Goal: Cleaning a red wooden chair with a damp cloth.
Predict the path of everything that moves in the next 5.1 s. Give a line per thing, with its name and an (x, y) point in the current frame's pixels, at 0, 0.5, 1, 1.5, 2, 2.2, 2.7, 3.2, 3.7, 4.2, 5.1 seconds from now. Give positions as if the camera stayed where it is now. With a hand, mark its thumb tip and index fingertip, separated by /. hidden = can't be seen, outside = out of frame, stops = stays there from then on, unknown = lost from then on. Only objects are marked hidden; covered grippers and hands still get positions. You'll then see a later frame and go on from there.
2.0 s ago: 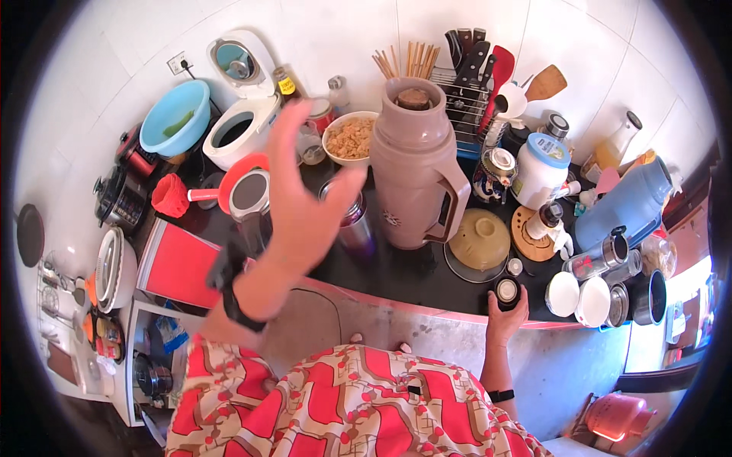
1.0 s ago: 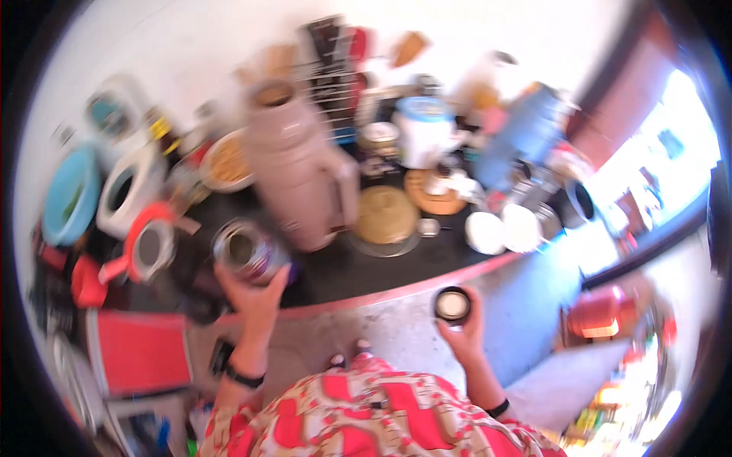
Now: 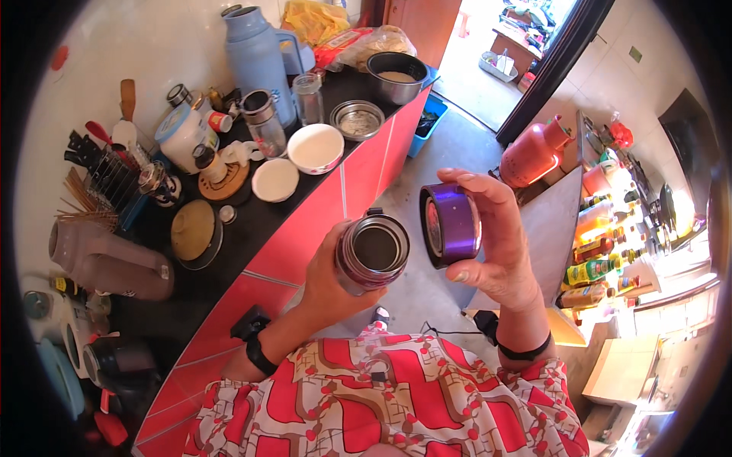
purple thermos bottle: (368, 260) (448, 212) (480, 168) (518, 124) (521, 78) (524, 69) (525, 47) (511, 27) (500, 15) (503, 10) (492, 3)
purple thermos lid: (451, 224) (493, 179) (512, 135) (541, 101) (536, 62) (539, 54) (536, 38) (518, 19) (507, 5) (509, 3) outside
left hand: (381, 289)/(347, 222) (462, 233)/(451, 174) (490, 183)/(486, 138) (529, 137)/(522, 103) (532, 87)/(524, 64) (533, 75)/(525, 56) (533, 54)/(526, 37) (517, 31)/(513, 18) (506, 19)/(500, 9) (509, 15)/(503, 4) (498, 5)/outside
right hand: (441, 284)/(459, 175) (489, 211)/(485, 152) (499, 150)/(515, 117) (537, 116)/(545, 89) (534, 70)/(539, 57) (533, 59)/(543, 51) (531, 43)/(541, 35) (518, 23)/(522, 17) (508, 9)/(508, 2) (511, 7)/outside outside

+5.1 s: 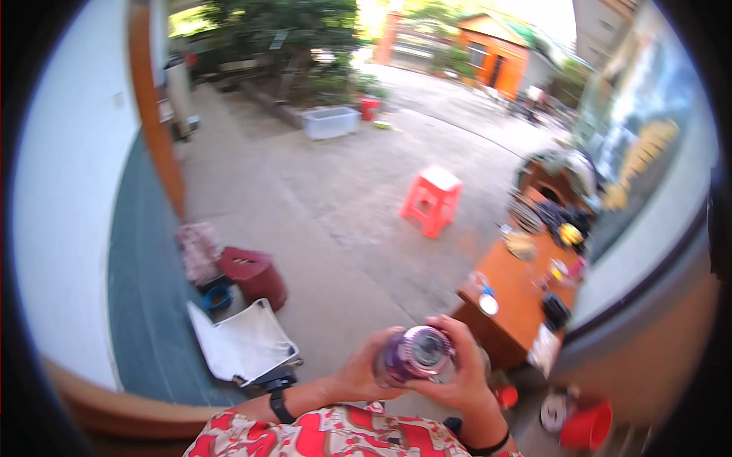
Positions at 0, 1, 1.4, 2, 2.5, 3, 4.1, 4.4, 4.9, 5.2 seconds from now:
purple thermos bottle: (392, 361) (267, 393) (291, 396) (297, 390) (325, 356) (305, 326) (364, 162) (369, 134) (383, 116) (383, 107)
purple thermos lid: (422, 351) (251, 373) (275, 379) (285, 375) (317, 333) (304, 286) (349, 149) (360, 125) (375, 107) (375, 99)
left hand: (407, 391)/(397, 333) (290, 387)/(220, 370) (317, 388)/(245, 385) (321, 378)/(259, 388) (347, 347)/(283, 351) (331, 321)/(270, 305) (370, 168)/(348, 151) (372, 139)/(356, 124) (387, 117)/(374, 109) (385, 109)/(375, 101)
right hand: (406, 385)/(436, 321) (300, 395)/(218, 367) (332, 389)/(240, 383) (333, 403)/(248, 362) (361, 351)/(261, 302) (328, 321)/(291, 246) (424, 183)/(433, 177) (420, 169)/(429, 168) (429, 158)/(431, 157) (427, 136)/(427, 136)

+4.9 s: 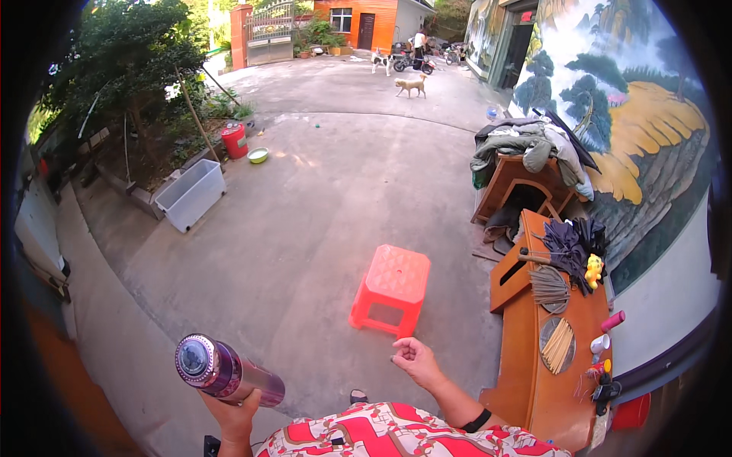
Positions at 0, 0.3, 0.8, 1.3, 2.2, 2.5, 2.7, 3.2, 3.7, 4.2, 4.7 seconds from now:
purple thermos bottle: (246, 382) (222, 287) (246, 170) (264, 128) (336, 82) (357, 78) (374, 74) (403, 69) (420, 65) (433, 61) (441, 60)
purple thermos lid: (205, 362) (191, 270) (237, 160) (257, 119) (332, 76) (354, 74) (373, 71) (400, 65) (419, 63) (431, 59) (440, 58)
left hand: (258, 391)/(207, 358) (228, 293)/(197, 268) (251, 178)/(235, 159) (267, 131)/(253, 120) (338, 84)/(330, 77) (359, 80)/(352, 74) (376, 75)/(371, 71) (405, 70)/(399, 66) (421, 66)/(416, 63) (436, 62)/(430, 60) (443, 61)/(438, 58)
right hand: (394, 358)/(395, 346) (357, 280)/(356, 273) (346, 236)/(350, 232) (345, 162)/(349, 159) (390, 128)/(396, 128) (403, 116)/(407, 115) (414, 137)/(418, 137) (444, 123)/(447, 124) (448, 118)/(449, 120) (463, 100)/(465, 101) (463, 91)/(464, 92)

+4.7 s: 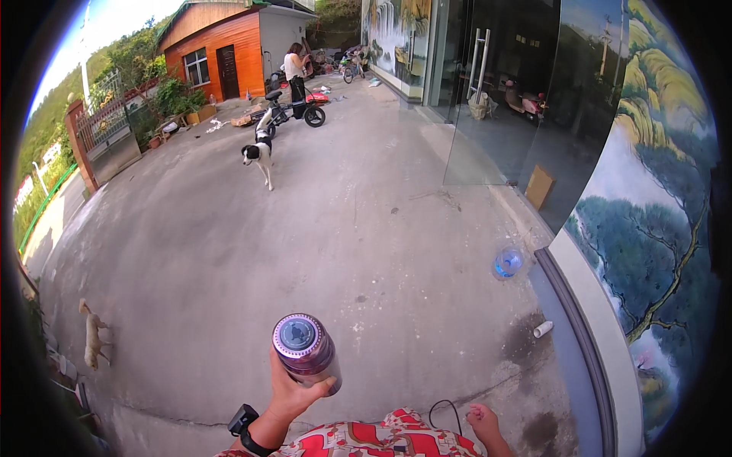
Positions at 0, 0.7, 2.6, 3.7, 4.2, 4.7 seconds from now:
purple thermos bottle: (315, 363) (355, 179) (394, 81) (435, 76) (468, 78) (490, 79)
purple thermos lid: (301, 340) (342, 167) (393, 79) (433, 74) (467, 76) (494, 79)
left hand: (333, 380)/(291, 338) (366, 184)/(341, 171) (398, 82)/(390, 79) (435, 77)/(434, 75) (468, 79)/(467, 77) (491, 80)/(492, 78)
right hand: (467, 415)/(471, 405) (455, 235)/(455, 230) (432, 137)/(434, 137) (453, 113)/(456, 115) (479, 130)/(482, 134) (493, 75)/(499, 74)

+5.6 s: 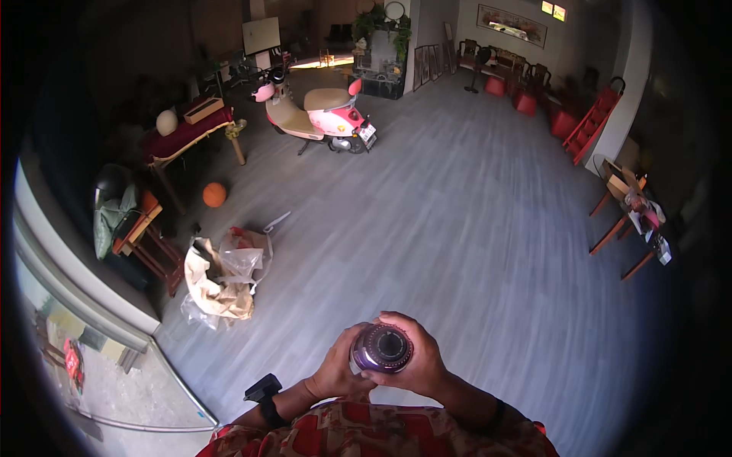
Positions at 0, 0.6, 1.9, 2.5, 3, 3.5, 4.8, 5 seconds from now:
purple thermos bottle: (365, 353) (461, 179) (463, 114) (431, 89) (429, 81) (438, 86) (446, 89) (444, 87)
purple thermos lid: (387, 348) (480, 174) (470, 111) (436, 85) (426, 78) (436, 83) stops
left hand: (379, 379)/(369, 330) (402, 209)/(399, 191) (382, 151)/(376, 155) (411, 100)/(407, 102) (420, 89)/(414, 87) (425, 87)/(423, 93) (435, 92)/(430, 88) (434, 89)/(430, 86)
right hand: (367, 377)/(386, 320) (464, 185)/(480, 162) (466, 116)/(471, 106) (436, 88)/(433, 82) (433, 82)/(421, 76) (443, 87)/(431, 81) (451, 89)/(438, 83) (449, 87)/(435, 81)

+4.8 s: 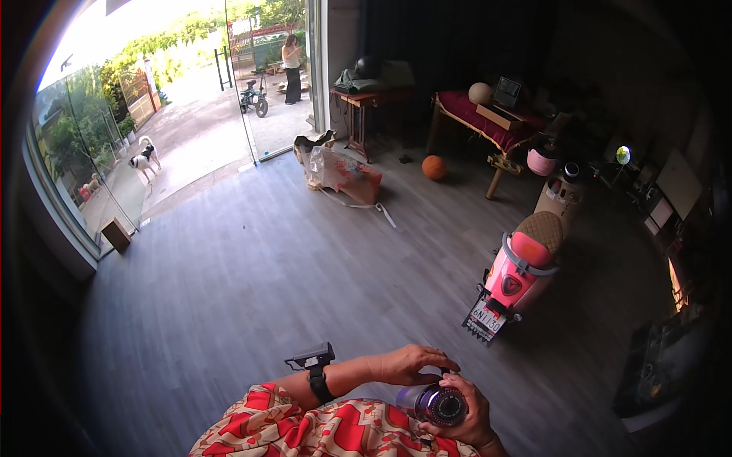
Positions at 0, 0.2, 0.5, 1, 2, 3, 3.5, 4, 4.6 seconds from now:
purple thermos bottle: (415, 400) (436, 405) (507, 415) (593, 405) (649, 342) (645, 331) (644, 349) (643, 364) (641, 366)
purple thermos lid: (444, 406) (465, 410) (532, 416) (602, 407) (655, 340) (652, 324) (651, 339) (649, 353) (646, 361)
left hand: (437, 380)/(456, 367) (457, 384)/(471, 374) (519, 392)/(530, 384) (545, 370)/(549, 365) (627, 332)/(626, 326) (633, 325)/(634, 317) (629, 340)/(627, 336) (622, 363)/(622, 359) (618, 369)/(619, 365)
right hand: (416, 427)/(446, 381) (439, 431)/(471, 385) (508, 437)/(537, 396) (589, 421)/(608, 392) (649, 347)/(657, 329) (650, 338)/(652, 311) (646, 354)/(651, 324) (644, 369)/(648, 340) (642, 375)/(647, 347)

